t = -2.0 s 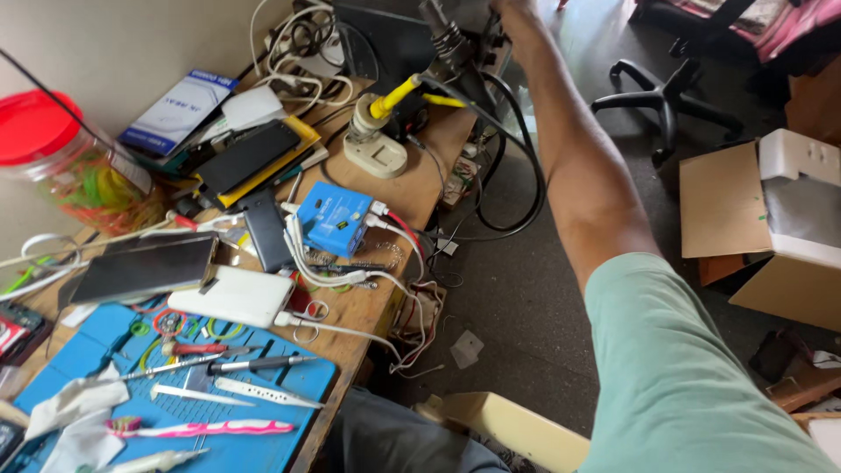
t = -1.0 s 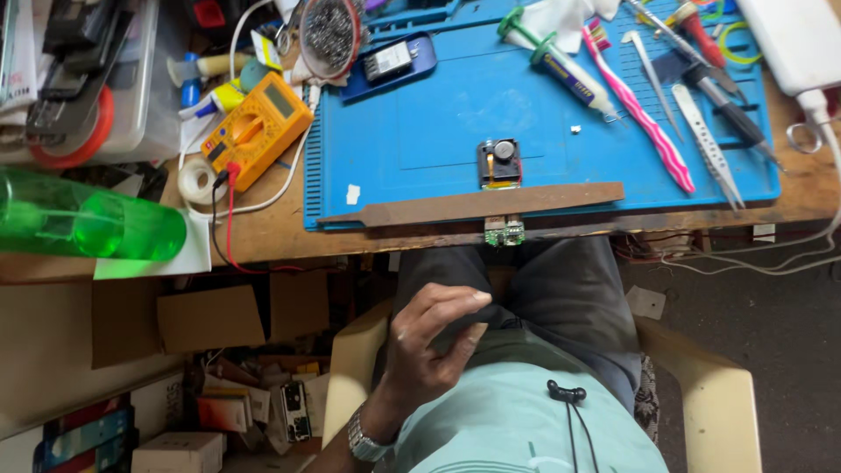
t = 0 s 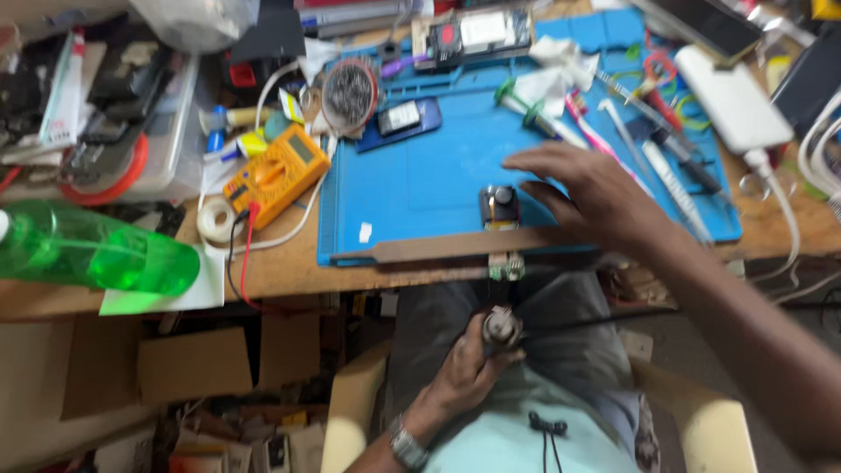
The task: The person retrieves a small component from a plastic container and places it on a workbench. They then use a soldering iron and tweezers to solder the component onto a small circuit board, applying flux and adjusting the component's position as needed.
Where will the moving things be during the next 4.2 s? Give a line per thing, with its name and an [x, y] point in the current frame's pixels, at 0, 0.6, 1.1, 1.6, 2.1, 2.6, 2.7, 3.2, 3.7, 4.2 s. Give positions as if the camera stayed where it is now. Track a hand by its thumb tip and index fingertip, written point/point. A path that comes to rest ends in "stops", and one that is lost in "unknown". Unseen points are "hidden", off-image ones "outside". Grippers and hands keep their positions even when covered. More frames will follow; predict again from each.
black hot air gun handpiece: [499, 328] [510, 322] [513, 312] [512, 312] [512, 313] [509, 314] [508, 306] [493, 308] [497, 308] [502, 310]
left hand: [514, 348]/[504, 311] [520, 342]/[505, 301] [521, 333]/[506, 292] [521, 328]/[504, 284] [522, 328]/[505, 290] [521, 323]/[498, 295] [522, 321]/[496, 289] stops
right hand: [527, 191]/[509, 166] [482, 193]/[470, 184] [499, 182]/[485, 164] [596, 194]/[598, 153] [628, 206]/[637, 167] [637, 200]/[646, 163] [640, 196]/[648, 161] [648, 136]/[649, 121] [599, 180]/[588, 162] [569, 194]/[572, 186]

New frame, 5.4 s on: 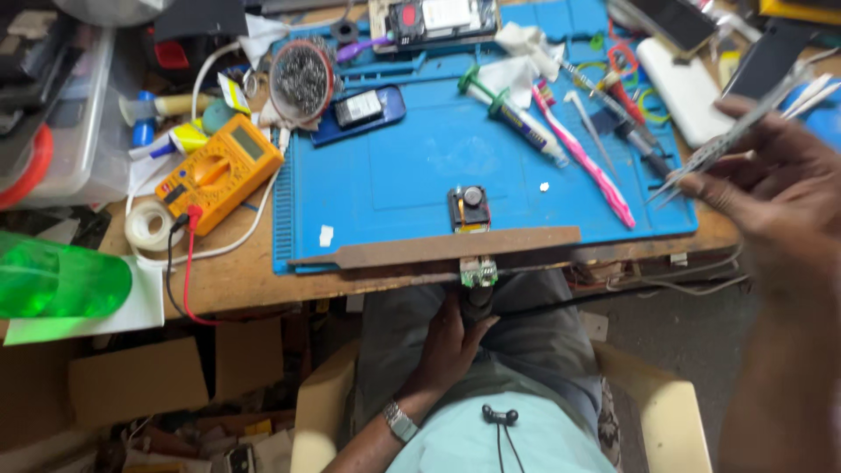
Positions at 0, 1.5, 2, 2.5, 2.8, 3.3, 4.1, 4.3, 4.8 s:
long metal tweezers: [729, 139] [616, 162] [630, 170] [619, 181] [620, 181] [624, 195] [585, 259] [580, 260] [568, 265]
tiny silver component: [544, 187] [549, 198] [548, 198] [539, 206] [540, 206] [538, 222] [500, 281] stops
left hand: [494, 319]/[467, 288] [494, 327]/[471, 293] [496, 324]/[472, 295] [496, 331]/[473, 304] [497, 331]/[474, 304] [499, 330]/[475, 301] [498, 329]/[472, 296] stops
right hand: [683, 177]/[718, 115] [579, 183]/[600, 160] [586, 180]/[626, 157] [583, 187]/[625, 171] [583, 186]/[625, 171] [583, 203]/[634, 178] [556, 269]/[601, 233] [551, 273]/[592, 233] [542, 278]/[575, 236]

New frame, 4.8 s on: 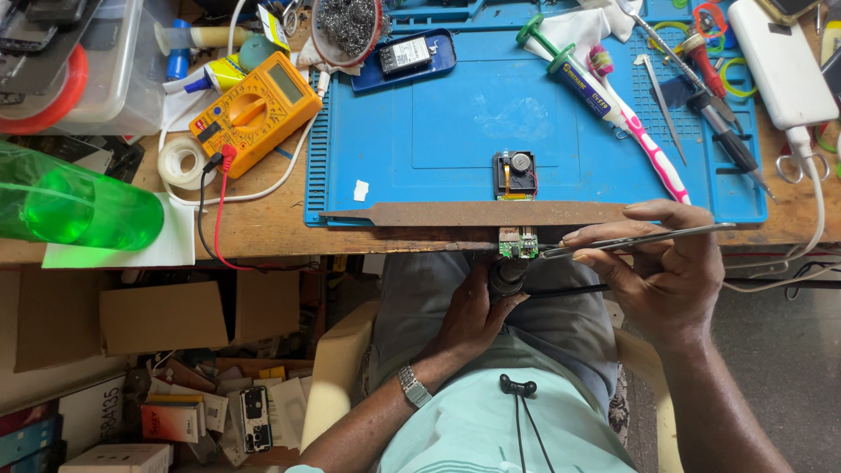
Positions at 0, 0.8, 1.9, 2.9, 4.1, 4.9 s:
long metal tweezers: [637, 240] [623, 235] [640, 214] [613, 233] [627, 233] [627, 232]
right hand: [587, 252]/[636, 210] [576, 250]/[619, 205] [605, 227]/[658, 187] [569, 249]/[616, 198] [582, 245]/[638, 197] [582, 246]/[637, 194]

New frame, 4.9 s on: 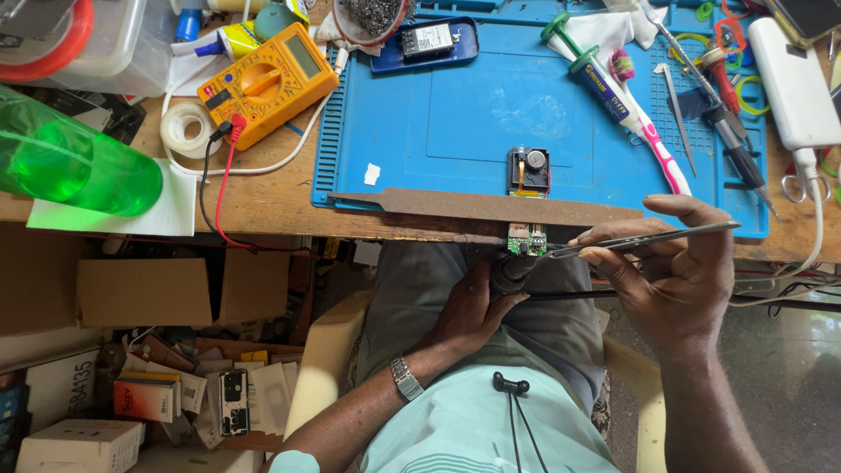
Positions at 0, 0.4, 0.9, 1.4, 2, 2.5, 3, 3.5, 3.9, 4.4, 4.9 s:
right hand: [593, 250]/[656, 201] [595, 249]/[656, 203] [591, 250]/[652, 204] [593, 250]/[651, 203] [592, 248]/[646, 208] [597, 246]/[634, 208] [594, 247]/[629, 212] stops

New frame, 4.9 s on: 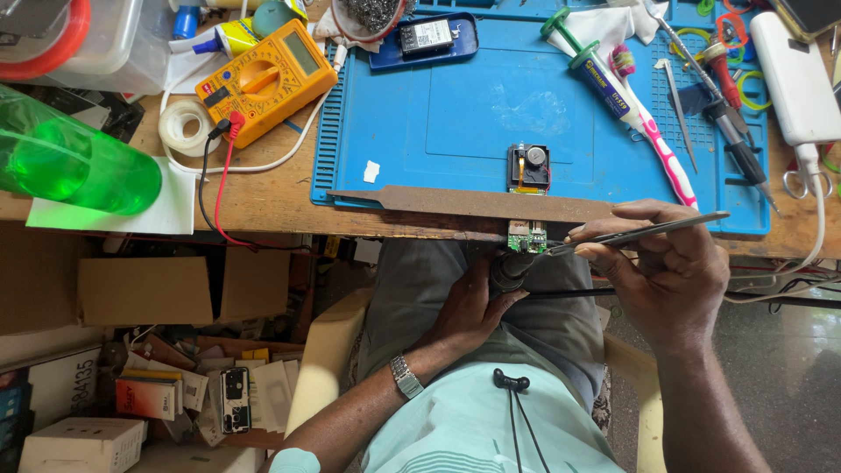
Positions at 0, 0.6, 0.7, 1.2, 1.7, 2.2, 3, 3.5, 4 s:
long metal tweezers: [636, 233] [624, 232] [617, 233] [612, 232] [608, 231] [627, 228] [691, 164] [708, 168] [706, 170]
tiny silver component: [545, 251] [540, 248] [538, 249] [540, 250] [539, 248] [540, 246] [614, 184] [617, 190] [617, 191]
right hand: [591, 247]/[625, 209] [579, 246]/[611, 210] [575, 245]/[606, 212] [571, 245]/[596, 212] [566, 245]/[592, 209] [581, 241]/[623, 190] [639, 176]/[691, 131] [653, 175]/[714, 136] [652, 176]/[712, 136]

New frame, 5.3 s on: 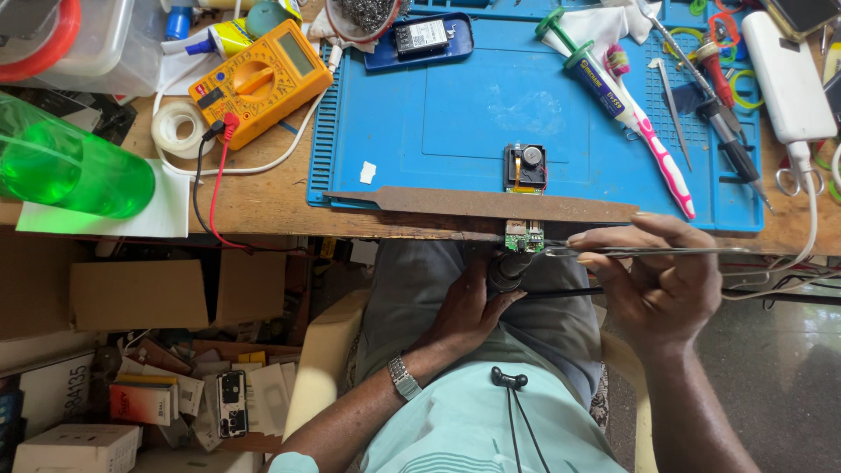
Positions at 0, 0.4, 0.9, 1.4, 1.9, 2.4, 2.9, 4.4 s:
long metal tweezers: [644, 251] [630, 244] [616, 243] [613, 241] [611, 243] [610, 248] [611, 248] [611, 257]
right hand: [589, 254]/[647, 217] [576, 251]/[626, 213] [564, 252]/[607, 214] [563, 250]/[605, 212] [563, 250]/[603, 214] [563, 255]/[604, 218] [563, 255]/[604, 219] [559, 256]/[600, 224]

